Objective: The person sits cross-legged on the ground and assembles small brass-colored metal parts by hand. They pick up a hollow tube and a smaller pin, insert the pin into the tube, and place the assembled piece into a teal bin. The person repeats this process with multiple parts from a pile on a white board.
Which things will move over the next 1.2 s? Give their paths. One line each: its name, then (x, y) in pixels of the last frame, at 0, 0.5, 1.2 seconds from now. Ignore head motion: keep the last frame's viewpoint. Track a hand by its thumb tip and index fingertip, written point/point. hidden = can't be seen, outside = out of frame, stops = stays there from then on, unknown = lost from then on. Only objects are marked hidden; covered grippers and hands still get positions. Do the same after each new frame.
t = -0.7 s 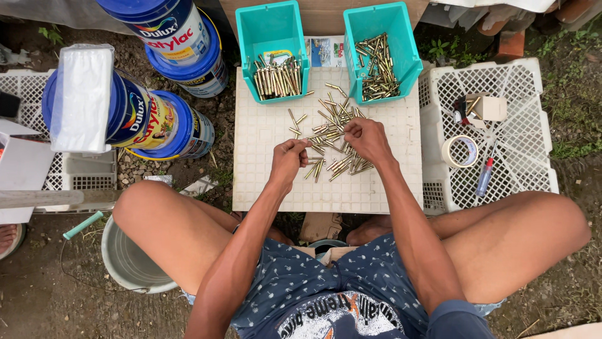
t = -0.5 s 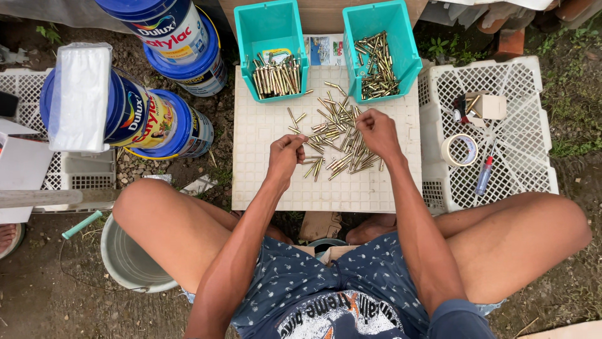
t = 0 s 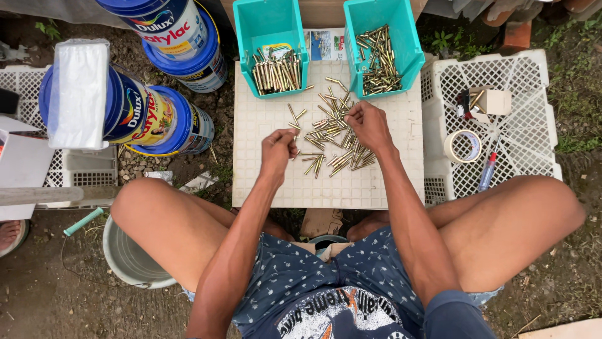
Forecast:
small brass tube: (294, 137) (274, 137) (279, 142)
small brass pin: (345, 114) (298, 132) (294, 128)
left hand: (292, 134)/(298, 133) (273, 136)/(278, 134) (278, 141)/(285, 144)
right hand: (349, 118)/(349, 115) (301, 138)/(302, 137) (300, 139)/(302, 137)

